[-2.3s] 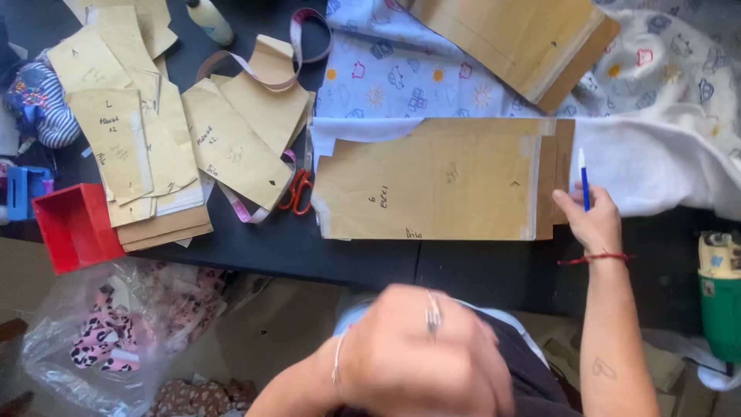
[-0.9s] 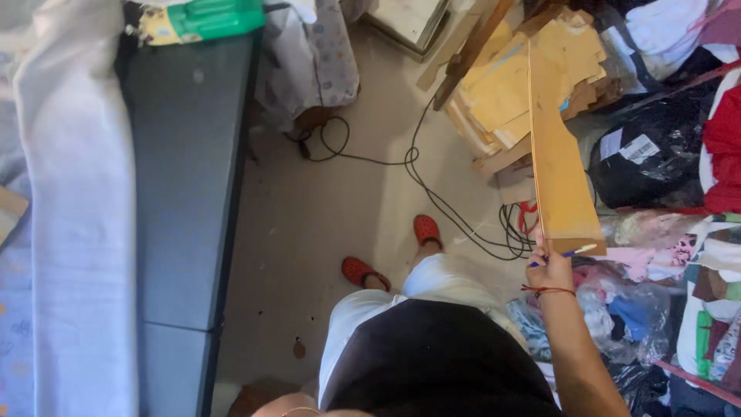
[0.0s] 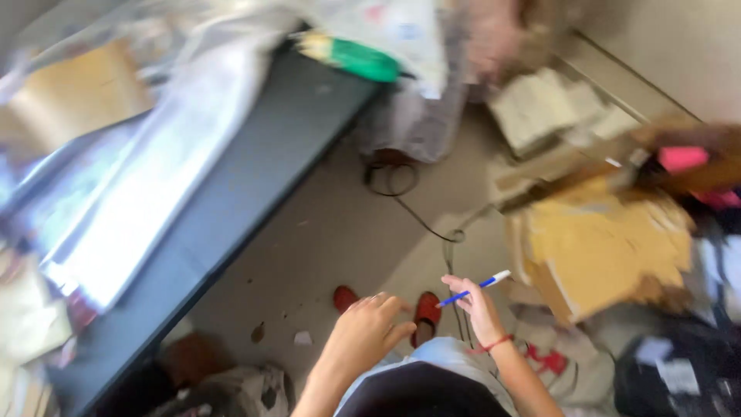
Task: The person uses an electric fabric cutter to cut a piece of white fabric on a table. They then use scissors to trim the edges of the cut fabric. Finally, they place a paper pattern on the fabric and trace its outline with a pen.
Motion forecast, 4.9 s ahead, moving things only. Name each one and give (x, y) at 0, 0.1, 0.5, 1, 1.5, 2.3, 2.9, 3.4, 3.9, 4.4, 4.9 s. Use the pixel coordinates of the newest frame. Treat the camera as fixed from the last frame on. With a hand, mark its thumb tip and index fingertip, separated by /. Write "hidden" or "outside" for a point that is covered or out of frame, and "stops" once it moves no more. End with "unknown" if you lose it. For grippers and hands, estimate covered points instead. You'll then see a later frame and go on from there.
blue pen with white cap: (475, 288) (421, 275) (272, 240) (79, 181) (66, 192) stops
green electric fabric cutter: (350, 57) (350, 57) (350, 57) (338, 50) (327, 64) (239, 133) (220, 128) (186, 114) (164, 102) (151, 91) (184, 50)
left hand: (414, 332)/(407, 313) (376, 319)/(368, 290) (247, 269)/(252, 260) (80, 202)/(82, 202) (170, 152)/(158, 141) (202, 142)/(164, 126) (201, 143)/(163, 126) (199, 142)/(162, 126) (195, 143)/(160, 127) (195, 142)/(165, 132) (161, 132)/(152, 134)
right hand: (467, 283)/(445, 279) (404, 270)/(383, 264) (266, 241)/(265, 205) (349, 75)/(346, 37) (333, 84)/(331, 53) (220, 161)/(245, 138) (202, 152)/(227, 133) (167, 141)/(197, 124) (146, 129)/(175, 114) (135, 117)/(161, 104) (191, 55)/(189, 54)

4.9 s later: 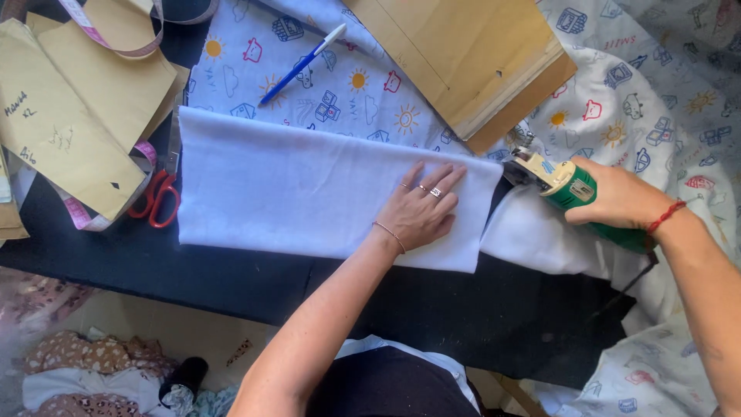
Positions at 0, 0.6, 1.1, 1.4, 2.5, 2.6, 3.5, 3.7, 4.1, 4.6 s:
green electric fabric cutter: (573, 189) (534, 159) (489, 144) (443, 135) (378, 102) (371, 98) (343, 120) (326, 132) (291, 144) (265, 142)
left hand: (450, 213)/(445, 206) (448, 205)/(443, 207) (447, 202)/(443, 202) (441, 199)/(438, 204) (294, 175)/(296, 161) (294, 178)/(298, 162) (244, 210)/(229, 196) (240, 209)/(229, 196) stops
right hand: (571, 221)/(565, 185) (550, 191)/(540, 158) (499, 178)/(490, 143) (456, 168)/(452, 137) (400, 130)/(382, 99) (392, 127)/(374, 96) (362, 148)/(351, 117) (342, 162)/(339, 129) (298, 177)/(301, 149) (260, 183)/(267, 133)

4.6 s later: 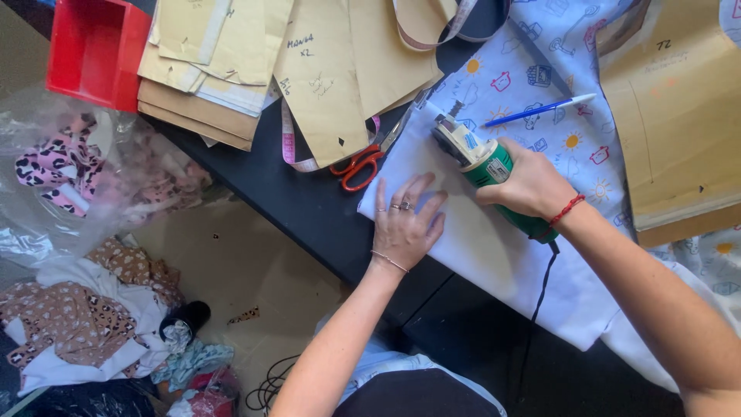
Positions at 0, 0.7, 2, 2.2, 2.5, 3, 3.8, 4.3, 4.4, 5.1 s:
green electric fabric cutter: (491, 166) (505, 168) outside outside (439, 371) (434, 346) (469, 303) (429, 312) (427, 306) (456, 261)
folded white fabric piece: (498, 232) (498, 232) (572, 301) (569, 294) stops
narrow white fabric scrap: hidden hidden hidden hidden hidden hidden (447, 239) (438, 235) (438, 236) (450, 220)
left hand: (442, 212)/(446, 193) (447, 223)/(442, 200) (546, 375)/(562, 384) (460, 297)/(467, 302) (432, 280)/(437, 279) (429, 269)/(423, 269) (427, 262)/(423, 261) (418, 232)/(414, 234) (416, 234)/(411, 236) (411, 239)/(404, 238)
right hand: (475, 198)/(488, 157) (485, 203)/(504, 155) outside outside/(521, 411) (415, 370)/(443, 362) (408, 337)/(439, 336) (437, 312)/(471, 290) (402, 290)/(428, 305) (404, 281)/(428, 300) (431, 223)/(448, 246)

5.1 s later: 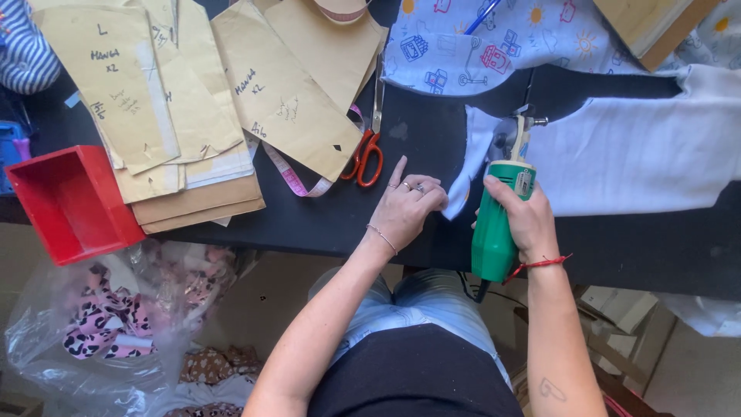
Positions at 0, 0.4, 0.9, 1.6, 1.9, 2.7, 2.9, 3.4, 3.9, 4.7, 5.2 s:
green electric fabric cutter: (506, 195) (526, 181) (545, 209) (650, 213) (685, 269) (689, 244) stops
red-handled scissors: (372, 134) (372, 134) (372, 134) (372, 134) (372, 134) (372, 134) (372, 134) (371, 138) (513, 137) (568, 230) (546, 203)
folded white fabric piece: (619, 156) (619, 156) (619, 156) (619, 156) (613, 161) (483, 233) (455, 232) (459, 245) (414, 197) (376, 143) (379, 140)
narrow white fabric scrap: (470, 162) (449, 200) (191, 298) hidden hidden hidden hidden hidden hidden hidden hidden
left hand: (446, 200)/(439, 203) (425, 234)/(419, 233) (163, 342)/(170, 341) (423, 228)/(429, 228) (510, 168)/(480, 147) (339, 260)/(324, 187) (351, 286)/(359, 253) (353, 340)/(365, 320) (266, 119)/(246, 85) (494, 205)/(487, 204) (497, 206)/(492, 210)
right hand: (462, 176)/(485, 186) (507, 196)/(506, 180) (527, 231)/(507, 217) (637, 249)/(686, 231) (691, 283)/(740, 288) (695, 215)/(722, 194) (508, 160)/(496, 161) (364, 167)/(379, 140) (536, 172)/(522, 138) (616, 226)/(557, 253) (604, 187)/(527, 224)

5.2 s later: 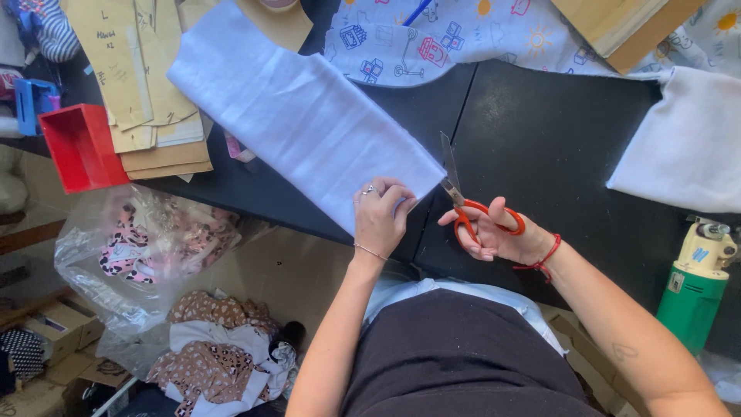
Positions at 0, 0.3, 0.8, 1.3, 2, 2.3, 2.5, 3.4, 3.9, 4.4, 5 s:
red-handled scissors: (461, 202) (464, 201) (445, 181) (428, 171) (407, 147) (396, 136) (391, 135) (363, 108) (356, 94) (347, 80) (408, 73)
folded white fabric piece: (307, 122) (307, 118) (304, 117) (301, 119) (293, 118) (289, 119) (287, 118) (285, 120) (289, 122) (296, 126) (320, 126)
right hand: (505, 191)/(443, 221) (500, 197)/(455, 220) (481, 169)/(429, 202) (463, 154)/(419, 188) (420, 134)/(419, 183) (421, 117)/(392, 160) (406, 114)/(412, 170) (369, 90)/(378, 139) (363, 80)/(356, 122) (356, 61)/(348, 104) (415, 79)/(397, 103)

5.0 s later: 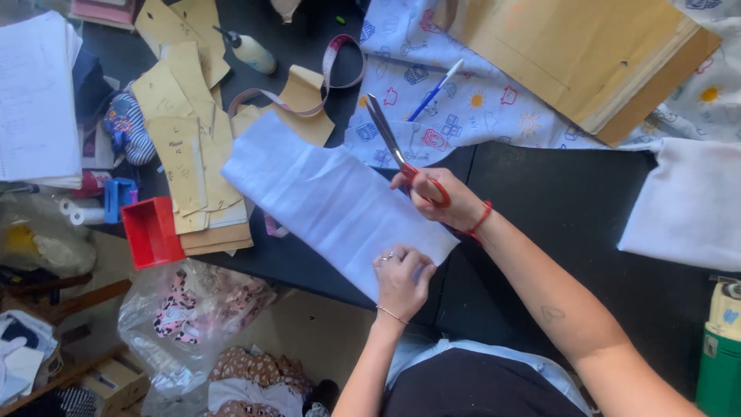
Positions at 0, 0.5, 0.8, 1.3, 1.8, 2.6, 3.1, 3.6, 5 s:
red-handled scissors: (403, 166) (623, 268) (626, 241) (506, 152) (515, 162) stops
folded white fabric piece: (336, 206) (336, 212) (336, 212) (336, 212) (326, 214) (320, 225) (400, 117) (430, 283) (465, 263)
curved white fabric scrap: (376, 141) (385, 140) (376, 170) (263, 313) hidden hidden hidden hidden hidden
left hand: (436, 264)/(427, 265) (445, 161)/(425, 121) (398, 174)/(381, 174) (232, 322)/(233, 341) (141, 313)/(121, 320) (294, 166)/(304, 153) (181, 28)/(169, 13) (325, 315)/(320, 315) (358, 204)/(354, 201)
right hand: (407, 174)/(398, 188) (601, 279)/(591, 269) (592, 262)/(607, 253) (524, 179)/(518, 157) (446, 227)/(453, 213) (436, 283)/(442, 273) unknown

